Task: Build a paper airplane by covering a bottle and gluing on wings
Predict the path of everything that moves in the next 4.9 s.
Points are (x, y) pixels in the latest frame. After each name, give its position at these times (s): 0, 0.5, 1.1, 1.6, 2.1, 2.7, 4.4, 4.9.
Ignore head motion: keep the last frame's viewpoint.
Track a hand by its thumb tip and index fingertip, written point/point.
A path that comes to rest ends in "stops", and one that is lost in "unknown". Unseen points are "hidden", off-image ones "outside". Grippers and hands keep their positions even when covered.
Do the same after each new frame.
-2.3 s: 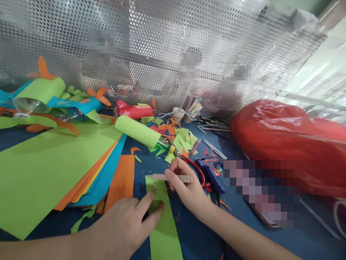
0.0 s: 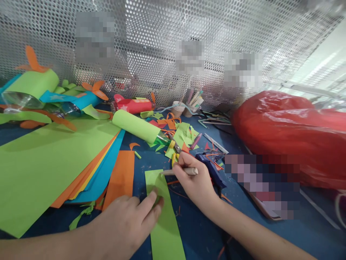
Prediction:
beige pen: (180, 172) (183, 174) (184, 177) (176, 173) (171, 182) (170, 183) (191, 160) (181, 176)
left hand: (137, 219)/(159, 206) (139, 219)/(161, 205) (137, 219)/(160, 204) (145, 221)/(159, 210) (142, 220)/(158, 209) (143, 220)/(158, 210) (153, 200)/(152, 204) (142, 170)/(144, 178)
right hand: (177, 166)/(188, 173) (178, 166)/(190, 174) (179, 164)/(192, 173) (165, 164)/(173, 169) (159, 174)/(169, 180) (157, 177)/(168, 182) (189, 146)/(189, 159) (182, 160)/(187, 173)

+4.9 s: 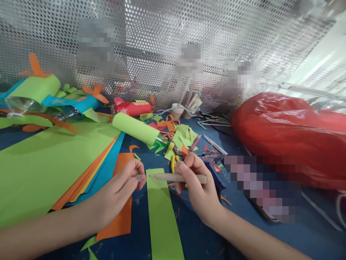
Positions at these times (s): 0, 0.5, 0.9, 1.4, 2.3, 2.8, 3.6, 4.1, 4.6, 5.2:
green paper strip: (162, 213) (162, 213) (162, 213) (162, 213) (162, 213) (162, 213) (162, 213) (153, 197) (150, 180) (147, 161)
beige pen: (178, 178) (170, 177) (163, 165) (162, 164) (159, 165) (192, 139) (188, 148) stops
small grey pen cap: (141, 178) (143, 181) (145, 175) (143, 174) (140, 169) hidden hidden hidden hidden hidden
scissors with yellow and red handles: (178, 155) (178, 155) (178, 155) (178, 155) (178, 155) (178, 155) (183, 155) (185, 149) (183, 158) (180, 166)
left hand: (141, 172)/(143, 180) (145, 180)/(151, 167) (148, 177)/(149, 174) (147, 175)/(145, 173) (143, 167)/(141, 169) (147, 176)/(145, 172) (151, 190)/(157, 166) (151, 163)/(156, 149) (157, 139)/(159, 135) (153, 131)/(156, 121)
right hand: (179, 162)/(185, 174) (169, 162)/(178, 173) (172, 156)/(171, 159) (170, 159)/(167, 161) (164, 163)/(162, 162) (193, 145)/(186, 139) (179, 162)/(186, 170) (173, 154)/(173, 156) (179, 170)/(173, 184) (180, 190)/(172, 189)

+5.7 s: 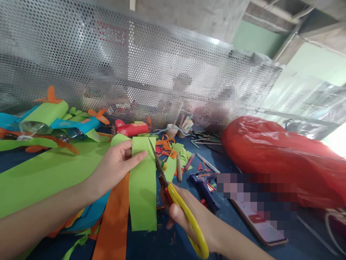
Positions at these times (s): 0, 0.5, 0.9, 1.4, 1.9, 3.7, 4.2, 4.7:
green paper strip: (143, 182) (145, 188) (144, 187) (143, 186) (142, 185) (142, 189) (143, 192) (143, 193)
left hand: (150, 153)/(150, 148) (153, 158)/(150, 148) (153, 157)/(149, 148) (153, 156)/(149, 149) (151, 154)/(152, 151) (157, 161)/(156, 166) (157, 162)/(154, 171) (158, 164)/(157, 173)
right hand: (168, 207)/(169, 210) (171, 209)/(172, 212) (171, 206)/(172, 211) (168, 203)/(170, 210) (167, 199)/(172, 206) (175, 202)/(167, 213) unknown

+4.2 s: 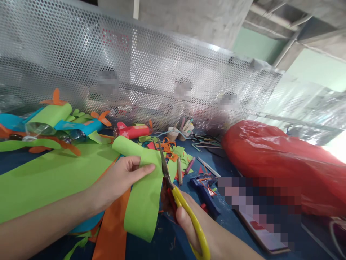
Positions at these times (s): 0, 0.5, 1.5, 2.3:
green paper strip: (145, 194) (146, 195) (140, 190) (131, 175)
scissors with yellow and red handles: (171, 187) (172, 187) (178, 184) (178, 184)
left hand: (158, 165)/(155, 174) (159, 167)/(157, 176) (157, 163)/(158, 169) (151, 157)/(149, 162)

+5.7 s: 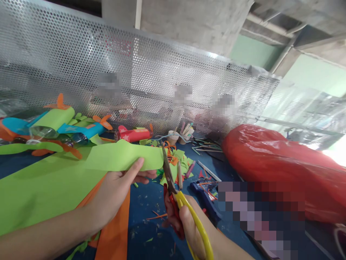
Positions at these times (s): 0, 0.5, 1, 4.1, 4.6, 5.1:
green paper strip: (124, 157) (131, 150) (132, 150) hidden (139, 151) (142, 154)
left hand: (146, 160)/(150, 166) (143, 152)/(147, 156) (143, 151)/(147, 153) unknown
right hand: (181, 205)/(168, 214) (177, 208)/(170, 219) (173, 208)/(167, 218) (173, 211)/(172, 218) (173, 215)/(165, 223) (176, 213)/(164, 219)

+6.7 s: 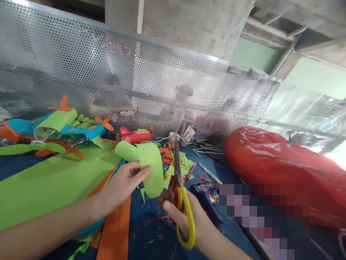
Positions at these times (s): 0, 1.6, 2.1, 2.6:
green paper strip: hidden (155, 207) (159, 203) (154, 178)
scissors with yellow and red handles: (179, 186) (205, 171) (188, 179) hidden
right hand: (161, 203)/(170, 204) (186, 170)/(187, 175) (164, 195)/(177, 193) unknown

